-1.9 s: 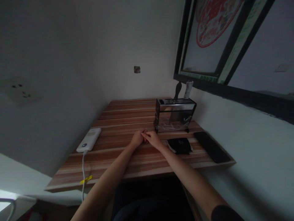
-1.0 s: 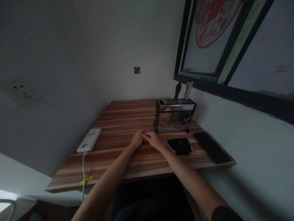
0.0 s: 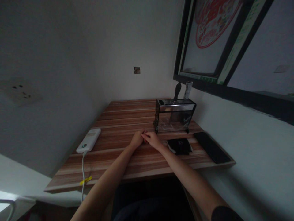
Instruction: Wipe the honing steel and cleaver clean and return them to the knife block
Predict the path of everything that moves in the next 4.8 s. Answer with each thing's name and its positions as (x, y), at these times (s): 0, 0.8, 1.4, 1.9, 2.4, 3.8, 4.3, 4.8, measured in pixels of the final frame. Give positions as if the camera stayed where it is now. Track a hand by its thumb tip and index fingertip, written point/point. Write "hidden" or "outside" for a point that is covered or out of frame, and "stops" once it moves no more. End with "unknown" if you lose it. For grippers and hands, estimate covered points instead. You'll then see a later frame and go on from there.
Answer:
knife block with knives: (175, 115) (175, 115) (175, 115) (175, 115) (174, 116) (122, 116) (117, 118) (117, 119)
left hand: (148, 134)/(148, 133) (146, 130)/(147, 129) (151, 117)/(150, 113) (161, 116)/(158, 104) (162, 116)/(160, 105) (104, 116)/(108, 107) (100, 118)/(104, 110) (100, 119)/(104, 111)
right hand: (141, 134)/(145, 142) (144, 131)/(146, 141) (198, 117)/(197, 122) (194, 116)/(188, 107) (192, 115)/(185, 106) (137, 113)/(137, 102) (133, 116)/(132, 105) (132, 117)/(131, 105)

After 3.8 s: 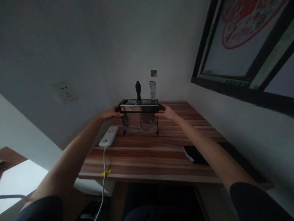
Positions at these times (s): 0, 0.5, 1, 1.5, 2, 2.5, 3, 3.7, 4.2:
folded black cloth: (194, 155) (194, 155) (194, 155) (194, 155) (194, 155) (194, 155) (198, 156) (145, 149) (133, 148)
knife block with knives: (140, 117) (135, 119) stops
left hand: (124, 115)/(127, 108) (121, 118)/(124, 110) (120, 118)/(123, 111) (119, 118)/(122, 111) (114, 110)/(112, 102) (183, 150)/(186, 147) (189, 153)/(188, 149) (141, 142)/(141, 138) (127, 143)/(126, 139)
right hand: (155, 116)/(154, 105) (149, 118)/(149, 107) (149, 119)/(148, 107) (147, 120)/(147, 107) (169, 124)/(166, 121) (203, 147)/(200, 143) (205, 152)/(202, 148) (154, 145)/(152, 140) (141, 144)/(138, 140)

